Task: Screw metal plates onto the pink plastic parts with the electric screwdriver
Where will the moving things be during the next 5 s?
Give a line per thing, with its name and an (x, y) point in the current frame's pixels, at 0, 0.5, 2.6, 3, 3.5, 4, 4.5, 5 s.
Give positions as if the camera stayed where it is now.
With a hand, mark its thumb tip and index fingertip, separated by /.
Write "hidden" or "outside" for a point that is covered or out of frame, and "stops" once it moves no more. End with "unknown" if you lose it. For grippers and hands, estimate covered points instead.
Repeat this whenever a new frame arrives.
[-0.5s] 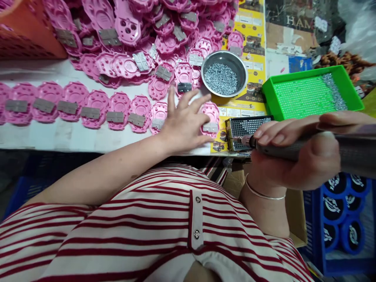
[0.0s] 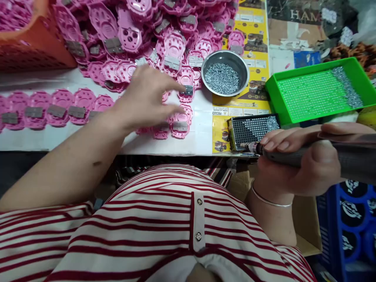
grey electric screwdriver: (320, 155) (353, 163) hidden (315, 137) (307, 125) stops
pink plastic part with metal plate: (181, 121) (199, 126) (214, 130) stops
left hand: (185, 104)/(183, 86) (200, 139)/(204, 130) (213, 142)/(211, 144) (215, 136)/(212, 139) (211, 133)/(210, 138) (212, 132)/(210, 137) (213, 133)/(213, 138) (215, 135)/(213, 137)
right hand: (320, 141)/(310, 136) (363, 137)/(370, 134) unknown

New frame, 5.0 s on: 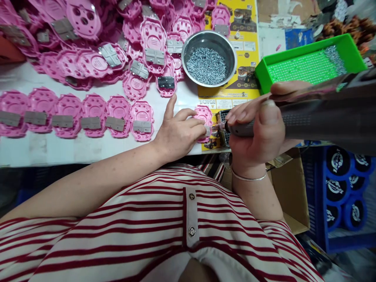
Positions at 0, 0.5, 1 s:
right hand: (261, 106)/(274, 87) (262, 111)/(275, 84) (258, 114)/(268, 82)

